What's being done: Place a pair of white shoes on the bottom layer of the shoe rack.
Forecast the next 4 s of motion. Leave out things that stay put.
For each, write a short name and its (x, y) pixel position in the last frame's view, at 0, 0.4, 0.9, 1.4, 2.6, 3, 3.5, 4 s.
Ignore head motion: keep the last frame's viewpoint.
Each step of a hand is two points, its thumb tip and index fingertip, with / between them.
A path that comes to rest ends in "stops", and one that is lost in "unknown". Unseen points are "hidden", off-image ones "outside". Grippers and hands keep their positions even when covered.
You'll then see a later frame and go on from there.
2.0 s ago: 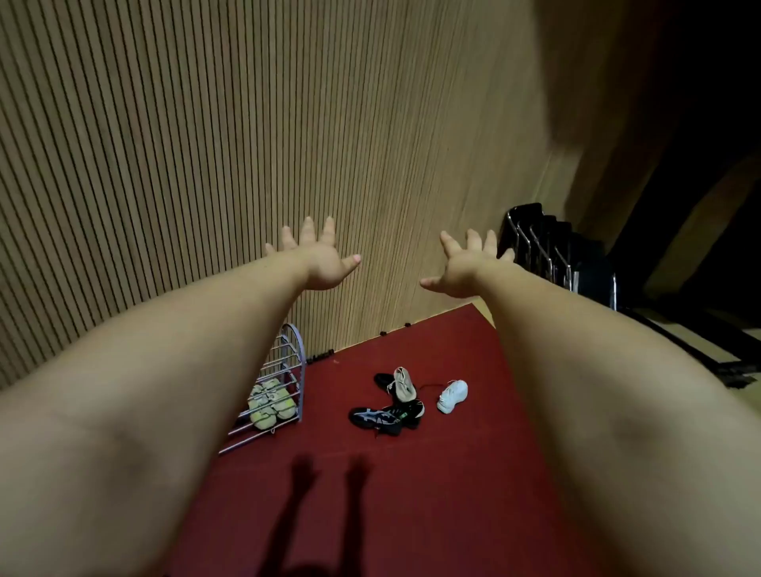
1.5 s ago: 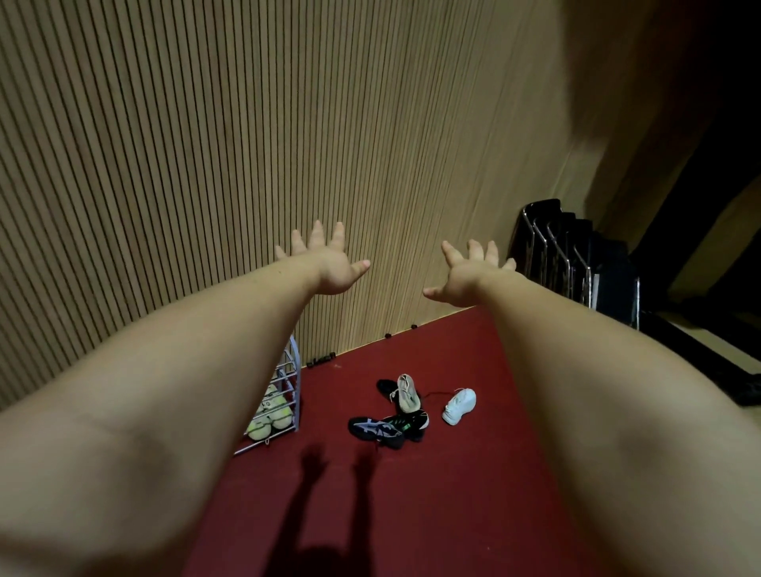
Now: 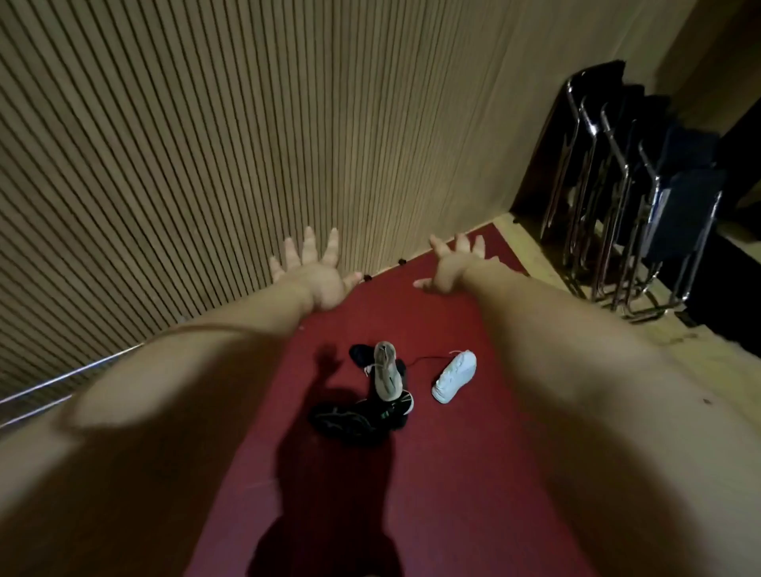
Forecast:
white knit sneaker: (454, 376) (454, 376) (454, 376) (454, 376) (433, 407) (435, 414) (427, 438) (421, 451)
left hand: (359, 270)/(333, 226) (368, 358)/(353, 331) (383, 425)/(372, 392) (382, 435)/(373, 401) (382, 434)/(374, 402) (382, 433)/(374, 402) (381, 435)/(374, 402) (372, 439)/(364, 408)
right hand: (415, 284)/(433, 231) (402, 356)/(415, 323) (411, 404)/(426, 383) (424, 388)/(439, 373) (422, 423)/(436, 413) (423, 421)/(443, 413) (413, 430)/(443, 422) (410, 445)/(435, 434)

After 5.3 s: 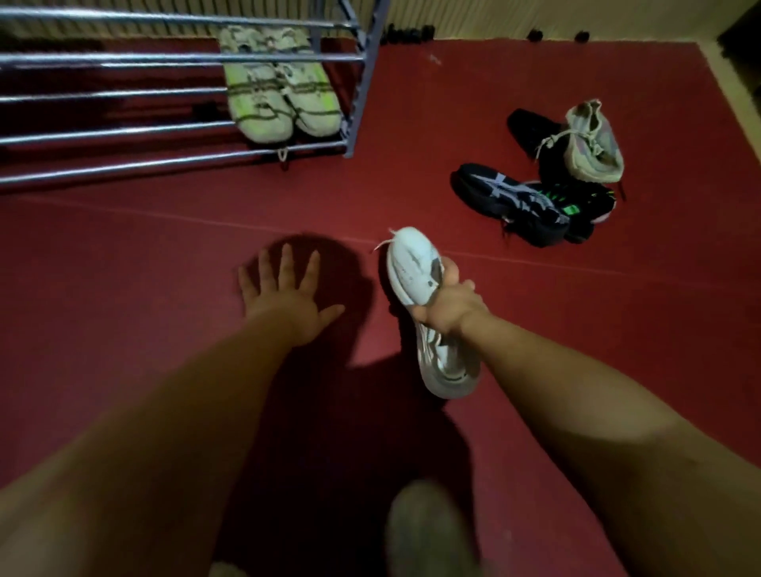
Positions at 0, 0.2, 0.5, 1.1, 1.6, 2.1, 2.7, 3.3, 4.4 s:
white knit sneaker: (430, 312) (372, 295) (306, 288) (233, 368) (201, 382) stops
white knit sneaker: hidden hidden hidden outside outside outside outside outside (11, 439)
left hand: (344, 303)/(314, 251) (290, 303)/(260, 253) (229, 337)/(186, 286) (132, 395)/(90, 324) (10, 382)/outside outside outside outside outside
right hand: (408, 307)/(445, 259) (353, 298)/(382, 244) (287, 301)/(306, 238) (244, 358)/(185, 366) (155, 347)/(88, 324) outside outside outside outside

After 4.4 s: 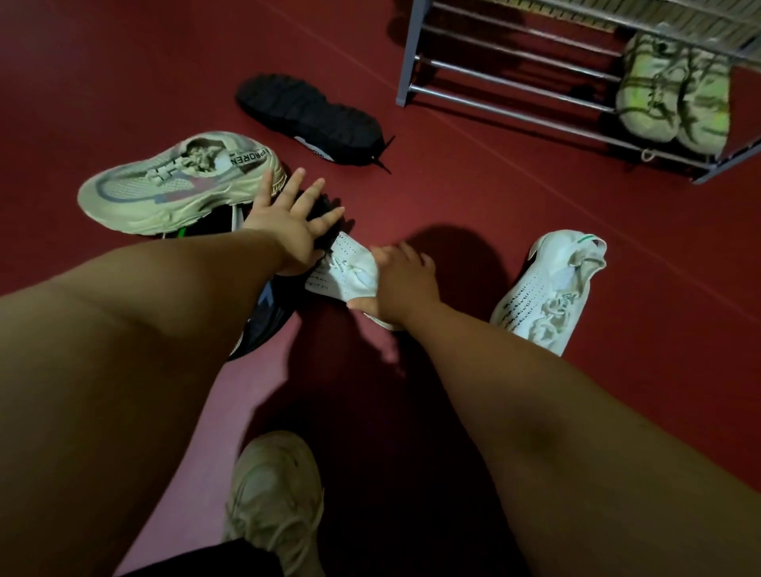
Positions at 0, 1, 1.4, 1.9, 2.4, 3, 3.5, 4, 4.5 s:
white knit sneaker: (552, 297) (552, 297) (552, 297) (571, 314) (590, 302) (562, 233) (560, 227) (581, 222) (577, 208)
white knit sneaker: (359, 276) (509, 268) (624, 312) (602, 338) (602, 328) (590, 268) (611, 241) (616, 229) (611, 227)
dark navy sneaker with lettering: (279, 285) (323, 243) stops
left hand: (326, 242)/(341, 200) (381, 220)/(374, 178) (514, 260)/(505, 219) (558, 325)/(552, 265) (550, 381)/(585, 300) (523, 299)/(529, 224) (524, 294)/(529, 228) (548, 288)/(546, 221) (561, 267)/(560, 210)
right hand: (346, 298)/(371, 236) (561, 289)/(533, 229) (716, 336)/(665, 282) (648, 304)/(637, 264) (590, 335)/(640, 292) (550, 311)/(613, 275) (581, 300)/(634, 249) (596, 284)/(635, 242) (586, 279)/(633, 234)

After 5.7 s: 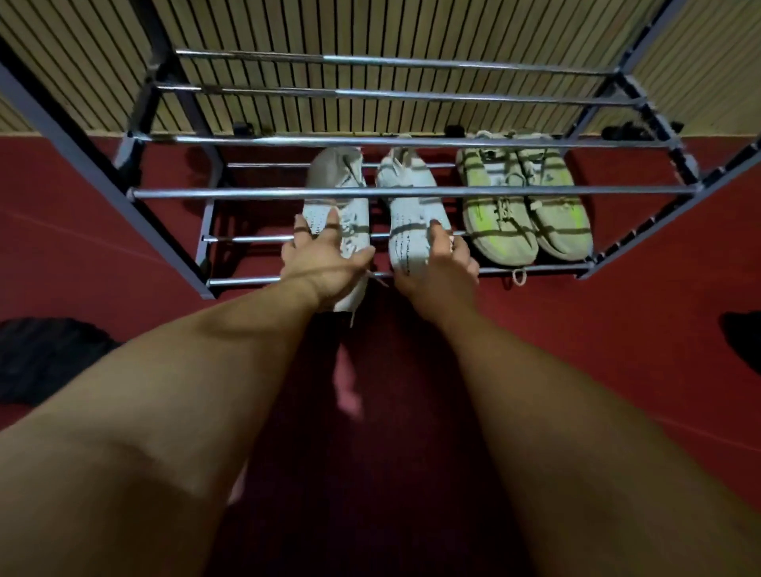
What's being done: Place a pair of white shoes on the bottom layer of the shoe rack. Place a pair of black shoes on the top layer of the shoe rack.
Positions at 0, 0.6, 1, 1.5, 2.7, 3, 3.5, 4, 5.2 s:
white knit sneaker: (338, 224) (370, 211) (383, 206) stops
white knit sneaker: (415, 217) (434, 210) (447, 206) (451, 212) stops
black sneaker with white pattern: (48, 355) (48, 355) (48, 355) (48, 355) (48, 355) (48, 355) (48, 355) (120, 378) (349, 480)
left hand: (368, 242)/(328, 200) (390, 296)/(373, 243) (391, 278)/(385, 239) (384, 298)/(383, 250) (215, 522)/(228, 392) (124, 499)/(127, 379) (124, 404)/(173, 330) (206, 438)/(233, 359) (367, 456)/(354, 367)
right hand: (397, 268)/(423, 226) (414, 275)/(450, 226) (427, 265)/(450, 230) (430, 278)/(460, 234) (387, 454)/(411, 366) (275, 471)/(300, 387) (298, 456)/(316, 383) (371, 461)/(394, 393) (491, 477)/(517, 412)

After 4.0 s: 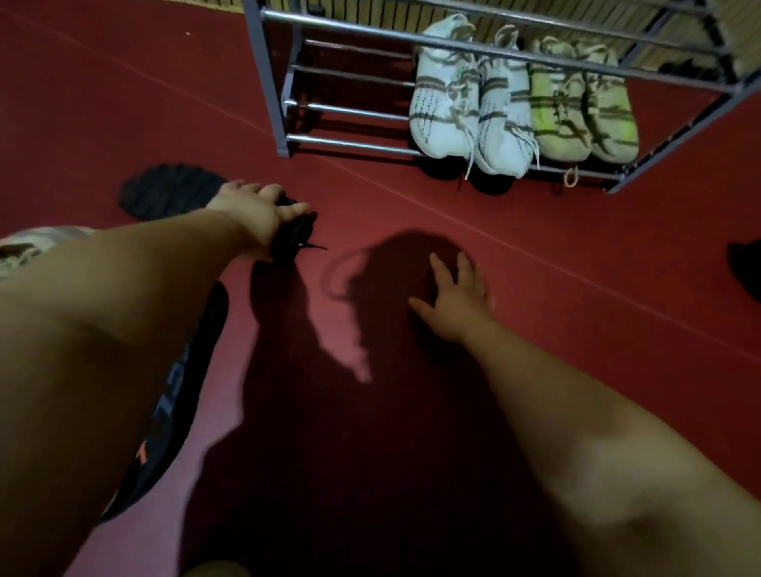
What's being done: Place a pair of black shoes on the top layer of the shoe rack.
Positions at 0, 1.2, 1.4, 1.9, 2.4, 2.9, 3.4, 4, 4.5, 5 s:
black sneaker with white pattern: (214, 202) (376, 292) (355, 266) (386, 217) stops
left hand: (281, 258)/(306, 202) (413, 281)/(408, 219) (389, 240)/(391, 179) (484, 262)/(480, 192) (713, 346)/(725, 269) outside outside outside outside outside
right hand: (411, 296)/(435, 252) (507, 320)/(537, 279) (499, 323)/(528, 280) (555, 316)/(590, 272) outside outside outside outside outside outside

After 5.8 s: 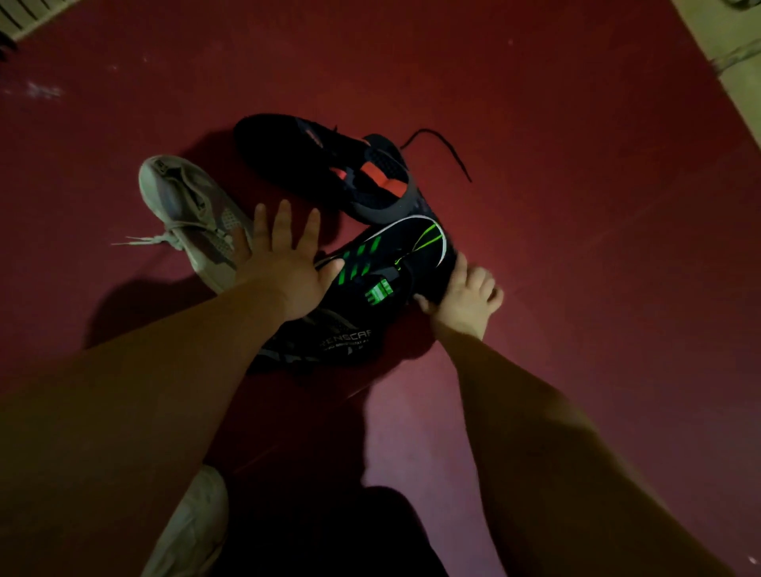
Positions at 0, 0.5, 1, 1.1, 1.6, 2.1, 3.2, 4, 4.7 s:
black sneaker with white pattern: (307, 339) (307, 339) (307, 339) (307, 339) (307, 339) (275, 323) outside outside outside
black sneaker with green stripes: (383, 268) (383, 268) (383, 268) (383, 268) (391, 337) (383, 317) stops
dark navy sneaker with lettering: (426, 232) (430, 213) (440, 227) (449, 233) (463, 269) (481, 249) stops
left hand: (339, 253)/(313, 204) (373, 259)/(349, 207) (293, 256)/(262, 202) (272, 256)/(238, 205) (204, 300)/(151, 242) (65, 520)/outside outside outside outside
right hand: (421, 291)/(469, 250) (429, 289)/(473, 243) (428, 304)/(480, 272) (429, 313)/(485, 286) (416, 380)/(490, 365) (274, 396)/(320, 337) outside outside outside

